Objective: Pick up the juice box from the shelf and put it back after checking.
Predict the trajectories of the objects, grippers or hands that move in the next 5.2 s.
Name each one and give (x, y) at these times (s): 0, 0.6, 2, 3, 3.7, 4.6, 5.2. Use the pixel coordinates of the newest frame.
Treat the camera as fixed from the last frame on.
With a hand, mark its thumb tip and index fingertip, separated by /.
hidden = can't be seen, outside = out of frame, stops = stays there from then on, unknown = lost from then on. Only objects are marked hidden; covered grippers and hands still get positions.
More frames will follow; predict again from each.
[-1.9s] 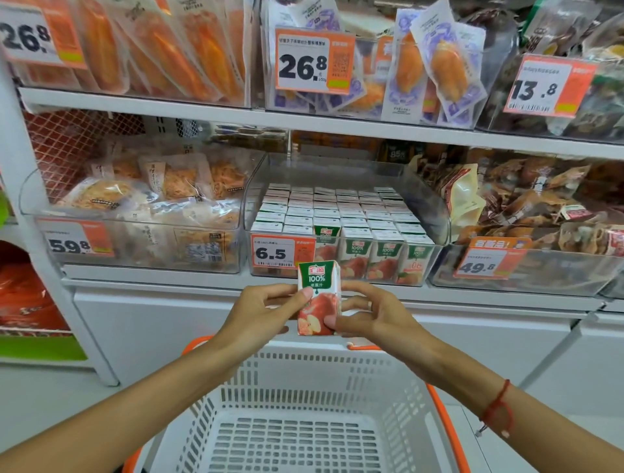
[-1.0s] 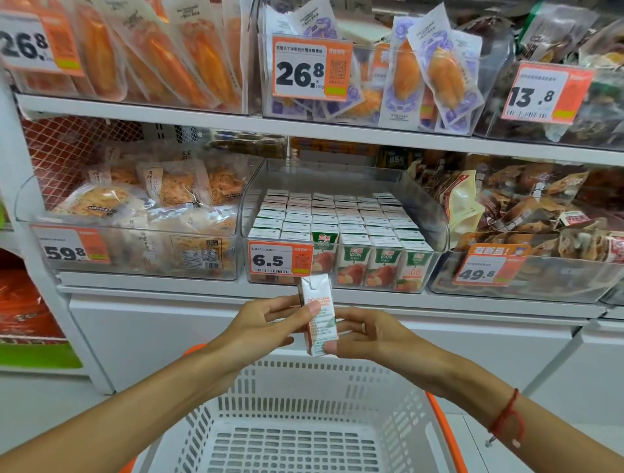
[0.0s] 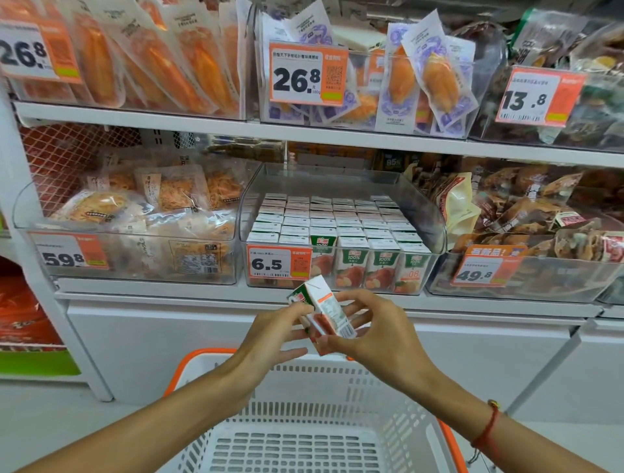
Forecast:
small apple juice carton: (323, 312) (321, 305) (322, 312) (323, 262) (322, 231) (323, 258) (323, 258)
left hand: (314, 307)/(321, 303) (326, 328)/(326, 271) (318, 292)/(311, 300) (309, 258)/(310, 254) (328, 227)/(330, 204) (294, 255)/(296, 233) (281, 281)/(284, 233)
right hand: (315, 341)/(329, 299) (340, 308)/(334, 284) (336, 307)/(324, 313) (337, 285)/(336, 239) (363, 257)/(361, 238) (344, 234)/(339, 226) (320, 241)/(319, 230)

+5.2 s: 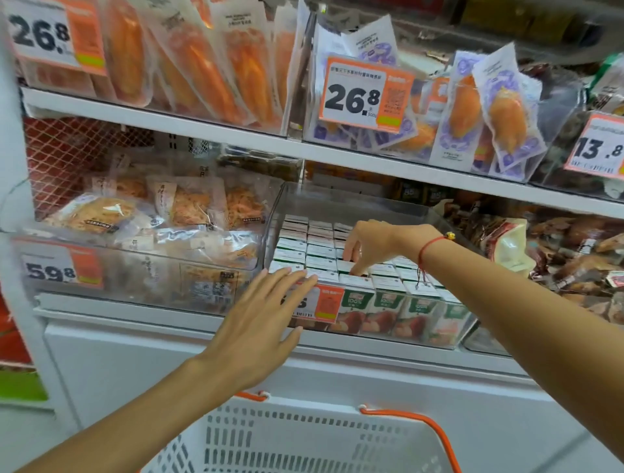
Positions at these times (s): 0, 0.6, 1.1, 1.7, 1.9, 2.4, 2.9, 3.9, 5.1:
small apple juice carton: (353, 269) (368, 242) (367, 363) (352, 366) (349, 364) (363, 401) (355, 371) (356, 389) (345, 373)
left hand: (306, 324)/(316, 268) (309, 301)/(318, 261) (365, 344)/(373, 333) (347, 353)/(355, 355) (340, 355)/(349, 352) (373, 384)/(369, 370) (349, 360)/(350, 346) (362, 366)/(359, 361) (342, 347)/(329, 320)
right hand: (346, 275)/(345, 263) (376, 228)/(374, 211) (372, 315)/(364, 299) (372, 391)/(350, 347) (363, 401)/(358, 341) (377, 360)/(376, 383) (353, 403)/(356, 367) (340, 420)/(368, 382) (365, 417)/(350, 354)

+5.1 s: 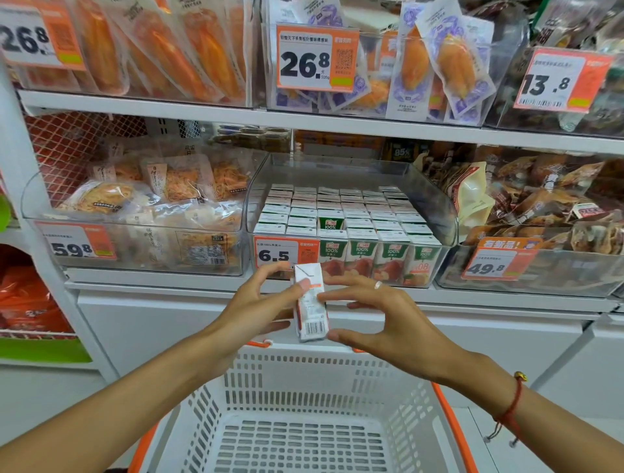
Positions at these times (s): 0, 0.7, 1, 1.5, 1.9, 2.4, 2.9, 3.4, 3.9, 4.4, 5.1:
small apple juice carton: (311, 301) (323, 319) (324, 304) (313, 301) (334, 290) (316, 236) (328, 204) (330, 228) stops
left hand: (308, 281)/(302, 264) (320, 291)/(309, 328) (325, 287)/(323, 305) (309, 298)/(307, 281) (330, 316)/(320, 282) (312, 232)/(314, 200) (329, 199)/(333, 181) (334, 228)/(332, 221) (313, 221)/(318, 210) (293, 259)/(295, 231) (296, 259)/(296, 226)
right hand: (327, 331)/(315, 286) (335, 301)/(322, 301) (316, 327)/(314, 292) (323, 322)/(320, 271) (339, 312)/(335, 274) (331, 243)/(321, 221) (365, 234)/(357, 223) (366, 235)/(359, 224) (364, 231)/(358, 228) (334, 212)/(328, 209) (328, 210)/(331, 196)

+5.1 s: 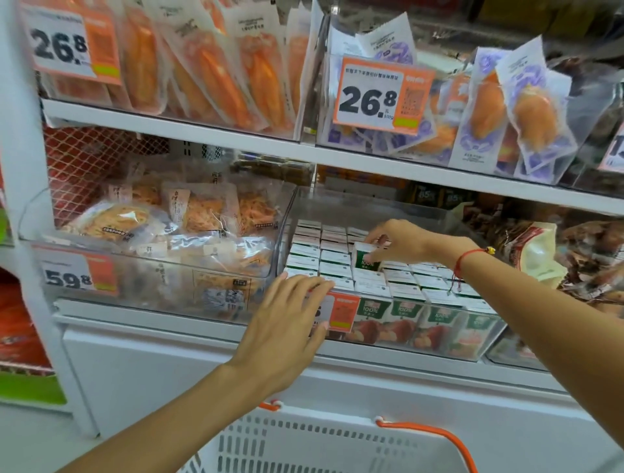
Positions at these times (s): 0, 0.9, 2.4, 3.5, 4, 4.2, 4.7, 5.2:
small apple juice carton: (368, 256) (391, 385) (374, 372) (381, 386) (385, 385) (393, 375) (393, 362) (379, 379)
left hand: (331, 318)/(334, 276) (391, 371)/(395, 352) (379, 363)/(376, 349) (416, 417)/(393, 365) (396, 418)/(386, 350) (386, 410)/(389, 341) (389, 403)/(385, 321) (386, 377)/(379, 358)
right hand: (363, 256)/(364, 240) (409, 346)/(392, 321) (382, 413)/(361, 384) (382, 373)/(393, 360) (412, 394)/(391, 337) (427, 432)/(414, 339) (426, 396)/(413, 326) (407, 414)/(387, 334)

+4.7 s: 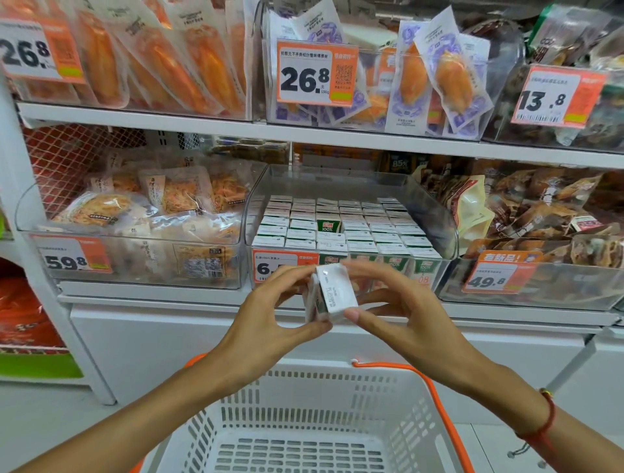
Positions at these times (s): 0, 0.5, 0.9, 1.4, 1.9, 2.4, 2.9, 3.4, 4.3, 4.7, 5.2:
small apple juice carton: (331, 293) (324, 310) (327, 334) (324, 315) (321, 307) (312, 293) (333, 231) (327, 209) (332, 228) stops
left hand: (330, 324)/(326, 264) (324, 303)/(328, 296) (327, 306)/(322, 343) (327, 298)/(323, 312) (320, 291)/(316, 299) (306, 289)/(301, 277) (327, 231)/(314, 197) (325, 217)/(331, 192) (331, 227)/(333, 221) (328, 216)/(328, 213) (329, 220)/(324, 214)
right hand: (348, 310)/(339, 261) (339, 327)/(328, 274) (340, 300)/(325, 320) (327, 329)/(326, 306) (332, 316)/(326, 298) (327, 339)/(322, 288) (341, 260)/(347, 218) (371, 241)/(365, 238) (371, 241)/(364, 239) (375, 240)/(366, 239) (377, 239)/(368, 242)

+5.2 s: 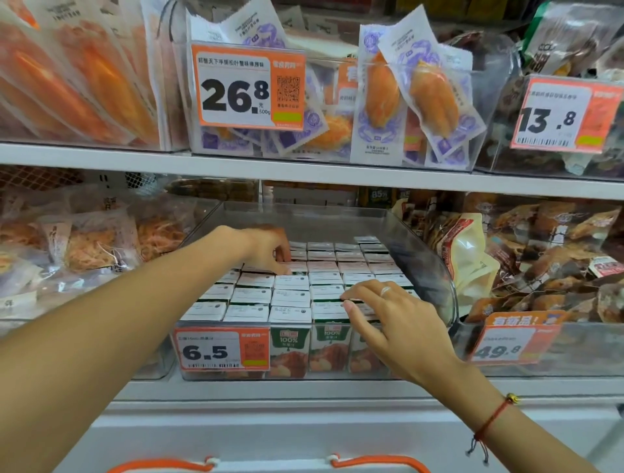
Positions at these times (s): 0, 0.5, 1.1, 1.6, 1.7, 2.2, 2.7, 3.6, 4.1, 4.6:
small apple juice carton: (292, 267) (293, 258) (277, 308) (269, 464) (266, 464) outside (247, 452) outside (270, 432) (269, 454)
left hand: (293, 269)/(289, 260) (295, 253)/(288, 239) (253, 274)/(249, 242) (250, 430)/(253, 380) (250, 457)/(259, 403) (266, 459)/(278, 414) (228, 405)/(252, 408) outside/(294, 446) (265, 426)/(274, 395) (266, 445)/(269, 417)
right hand: (349, 302)/(341, 301) (351, 301)/(341, 301) (328, 311)/(306, 300) (287, 448)/(267, 407) (288, 453)/(272, 409) (284, 452)/(274, 409) outside/(251, 444) (292, 431)/outside outside/(287, 430) outside/(289, 448)

